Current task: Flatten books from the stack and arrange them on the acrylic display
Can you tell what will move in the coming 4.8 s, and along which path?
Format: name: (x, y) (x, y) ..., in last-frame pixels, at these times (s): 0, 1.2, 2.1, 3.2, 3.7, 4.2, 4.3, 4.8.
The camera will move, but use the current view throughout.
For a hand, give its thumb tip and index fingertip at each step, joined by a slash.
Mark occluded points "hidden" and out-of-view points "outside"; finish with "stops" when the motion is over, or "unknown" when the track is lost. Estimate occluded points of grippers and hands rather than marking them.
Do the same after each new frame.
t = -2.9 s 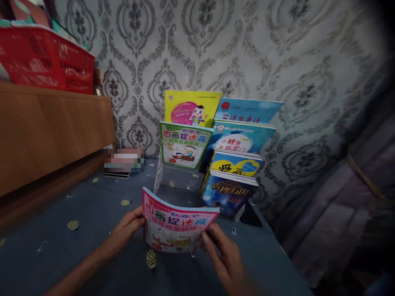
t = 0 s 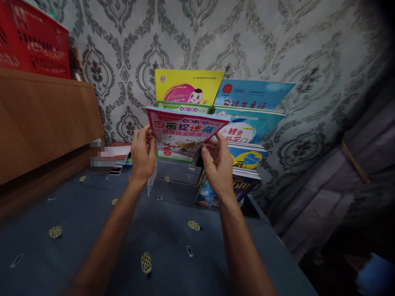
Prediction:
left hand: (155, 135)/(155, 128) (153, 140)/(157, 128) (156, 146)/(156, 128) (156, 126)/(156, 135) stops

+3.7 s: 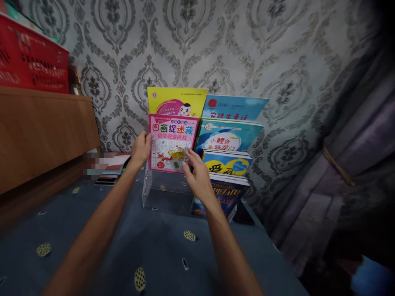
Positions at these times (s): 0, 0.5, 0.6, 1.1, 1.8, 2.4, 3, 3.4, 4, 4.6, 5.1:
brown and white picture book: (109, 160) (109, 160) (109, 160) (109, 160) (110, 162) (110, 164) (109, 168) (108, 175) (104, 195) (107, 223) (109, 222)
left hand: (150, 135)/(149, 141) (149, 136)/(150, 139) (149, 136)/(151, 139) (151, 138)/(151, 138) (122, 171)/(114, 162) (113, 177)/(112, 170) (113, 183)/(115, 177) (104, 189)/(116, 180) (100, 217)/(114, 205) (113, 224)/(117, 216) (111, 206)/(110, 196)
right hand: (182, 161)/(180, 150) (181, 162)/(180, 151) (181, 162)/(180, 151) (182, 161)/(179, 151) (171, 169)/(163, 164) (168, 171)/(160, 167) (170, 172)/(161, 167) (160, 180)/(151, 176) (145, 242)/(137, 242) (158, 257)/(147, 250) (158, 258)/(147, 251)

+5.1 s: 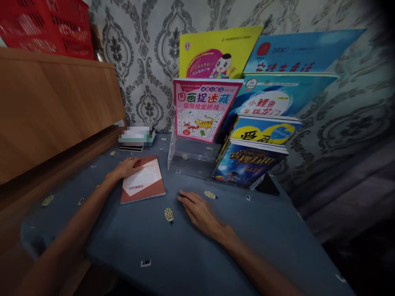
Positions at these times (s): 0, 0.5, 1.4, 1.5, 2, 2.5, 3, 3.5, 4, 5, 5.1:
brown and white picture book: (143, 178) (155, 192) (193, 235) (194, 234) (193, 214) (190, 207) (190, 208) stops
right hand: (185, 205)/(175, 199) (193, 202)/(184, 195) (206, 206)/(196, 200) (205, 204)/(196, 199) (196, 188)/(191, 186) (168, 219)/(159, 215) (157, 231)/(148, 222) (170, 206)/(163, 201) stops

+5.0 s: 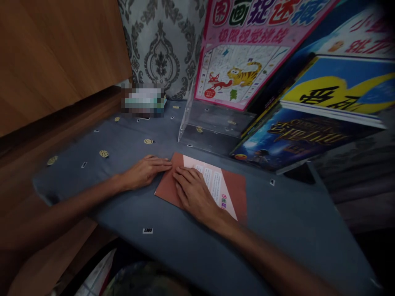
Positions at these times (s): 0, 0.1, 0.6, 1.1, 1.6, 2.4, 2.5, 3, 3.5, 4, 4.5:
left hand: (158, 170)/(172, 169) (162, 163)/(175, 163) (170, 159)/(178, 159) (172, 159)/(180, 158) (171, 158)/(180, 158) (194, 169)/(199, 167) (204, 175)/(210, 171) (224, 179)/(231, 174) (225, 185)/(235, 182) (231, 196)/(239, 193) (227, 195)/(238, 196)
right hand: (178, 183)/(168, 174) (178, 183)/(169, 174) (177, 182)/(173, 168) (175, 185)/(180, 161) (197, 190)/(199, 168) (238, 191)/(233, 178) (240, 192)/(234, 177) (251, 189)/(240, 175) (247, 191)/(237, 178) (246, 191)/(237, 181) (244, 193)/(236, 183)

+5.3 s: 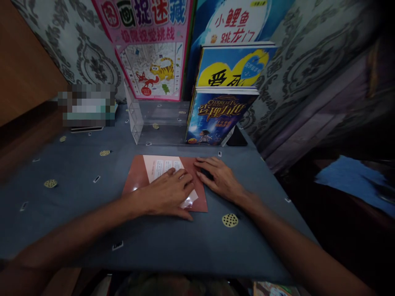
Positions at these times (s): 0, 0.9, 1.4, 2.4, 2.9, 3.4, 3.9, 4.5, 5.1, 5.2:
brown and white picture book: (165, 182) (164, 180) (164, 177) (171, 155) (163, 159) (170, 187) (166, 185) (167, 188) stops
left hand: (197, 219)/(192, 187) (190, 206)/(195, 194) (194, 198)/(193, 191) (171, 146)/(168, 159) (148, 113)/(152, 131) (149, 137)/(151, 143) (147, 148)/(146, 157) (150, 154)/(153, 154) (151, 158)/(155, 156) (150, 158)/(155, 156)
right hand: (198, 172)/(192, 165) (198, 172)/(190, 165) (198, 172)/(191, 164) (207, 160)/(204, 144) (204, 170)/(194, 158) (203, 168)/(192, 170) (187, 176)/(184, 165) (186, 177)/(184, 165) (192, 170)/(187, 166) (189, 170)/(184, 167)

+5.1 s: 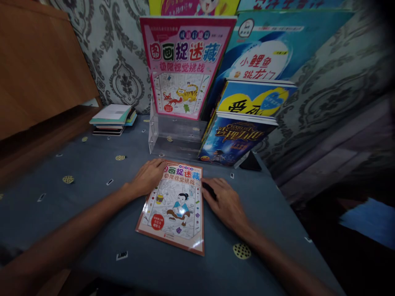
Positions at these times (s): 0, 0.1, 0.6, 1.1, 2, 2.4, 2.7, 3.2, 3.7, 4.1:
left hand: (163, 169)/(167, 167) (163, 169)/(167, 167) (168, 169)/(171, 169) (170, 169)/(174, 167) (182, 171)/(182, 170) (184, 175)/(187, 170) (188, 175)/(191, 170) (189, 173)/(191, 171) (193, 173)/(195, 170) (194, 174)/(197, 170)
right hand: (204, 188)/(199, 182) (201, 188)/(196, 183) (190, 182)/(186, 176) (187, 182)/(182, 173) (189, 182)/(185, 171) (189, 181)/(186, 170) (191, 180)/(188, 169) (197, 179)/(192, 170) (199, 178)/(195, 169) (200, 178)/(195, 169)

